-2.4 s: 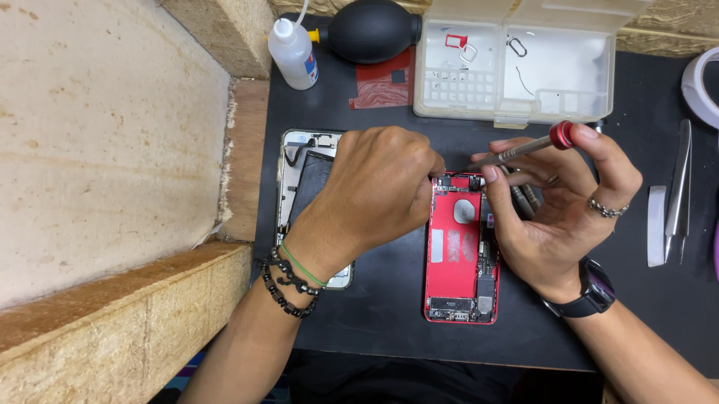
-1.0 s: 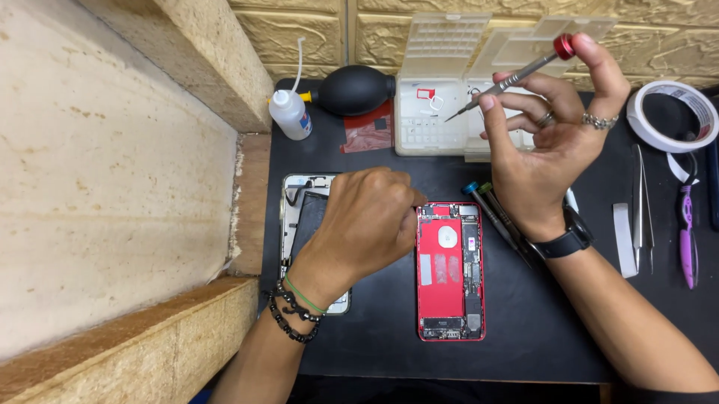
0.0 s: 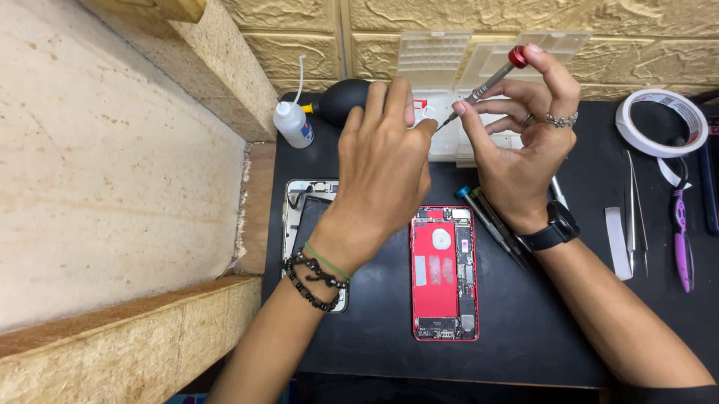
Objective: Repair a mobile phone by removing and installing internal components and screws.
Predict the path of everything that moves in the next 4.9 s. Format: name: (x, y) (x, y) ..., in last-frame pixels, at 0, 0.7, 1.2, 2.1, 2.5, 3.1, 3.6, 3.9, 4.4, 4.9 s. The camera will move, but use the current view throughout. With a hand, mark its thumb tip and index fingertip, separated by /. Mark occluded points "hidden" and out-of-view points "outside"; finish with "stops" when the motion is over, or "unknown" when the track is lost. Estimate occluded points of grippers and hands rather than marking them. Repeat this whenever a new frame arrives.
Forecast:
silver precision screwdriver with red cap: (483, 89) (487, 88) (488, 84) (461, 158) (464, 190) (454, 198) (447, 201) (442, 201) stops
left hand: (410, 149)/(418, 145) (407, 152)/(418, 143) (416, 137)/(422, 132) (381, 206)/(381, 208) (390, 199)/(403, 206) (394, 213)/(402, 208) (397, 220)/(402, 208) (390, 218)/(398, 207) (385, 213)/(396, 210) (388, 210)/(397, 212)
right hand: (455, 103)/(530, 55) (458, 98)/(538, 55) (460, 90)/(543, 47) (433, 184)/(494, 125) (440, 202)/(498, 181) (432, 212)/(493, 190) (427, 215)/(483, 189) (425, 214)/(473, 193) stops

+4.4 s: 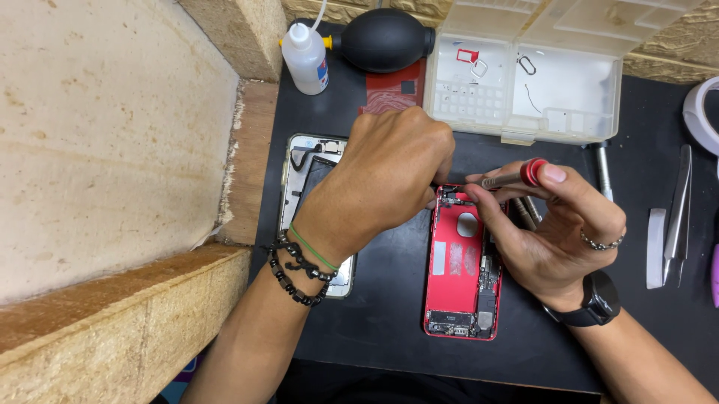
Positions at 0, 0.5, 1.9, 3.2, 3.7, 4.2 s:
silver precision screwdriver with red cap: (501, 180) (500, 178) (509, 168) (534, 155) (625, 107) (655, 35)
right hand: (471, 187)/(555, 174) (469, 189)/(555, 171) (482, 181)/(565, 153) (504, 165)/(610, 136) (583, 115)/outside (610, 42)/outside

